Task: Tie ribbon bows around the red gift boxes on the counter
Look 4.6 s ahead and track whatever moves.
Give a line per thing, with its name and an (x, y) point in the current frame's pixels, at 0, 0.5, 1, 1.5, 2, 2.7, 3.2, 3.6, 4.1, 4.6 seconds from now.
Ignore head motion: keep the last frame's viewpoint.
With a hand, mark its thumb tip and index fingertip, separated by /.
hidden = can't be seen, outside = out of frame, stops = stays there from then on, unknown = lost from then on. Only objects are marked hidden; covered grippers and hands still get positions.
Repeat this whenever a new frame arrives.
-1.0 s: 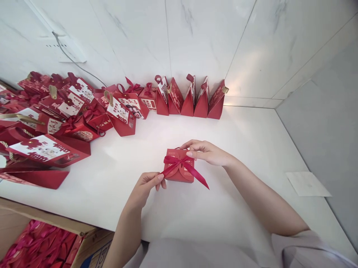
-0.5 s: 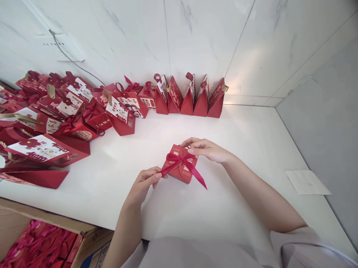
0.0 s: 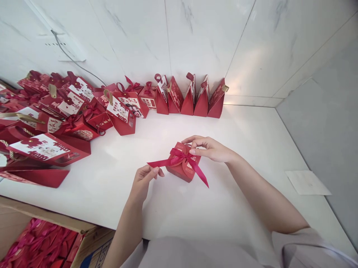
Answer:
red gift box with ribbon bow: (183, 162) (183, 162) (184, 162) (185, 162) (186, 162) (185, 162) (182, 160) (179, 156) stops
left hand: (158, 168)/(157, 178) (157, 165)/(158, 175) (159, 153)/(157, 144) (187, 155)/(186, 157) (185, 156)/(184, 157) (185, 156)/(184, 157) (176, 149)/(177, 148) (173, 151)/(169, 158) (169, 146)/(172, 155) (171, 145)/(168, 156)
right hand: (190, 152)/(192, 157) (192, 152)/(199, 157) (191, 150)/(195, 157) (191, 151)/(196, 155) (192, 151)/(197, 155) (191, 147)/(197, 152) (199, 137)/(198, 137) (179, 173)/(178, 174) (172, 173)/(168, 159) (188, 154)/(191, 157)

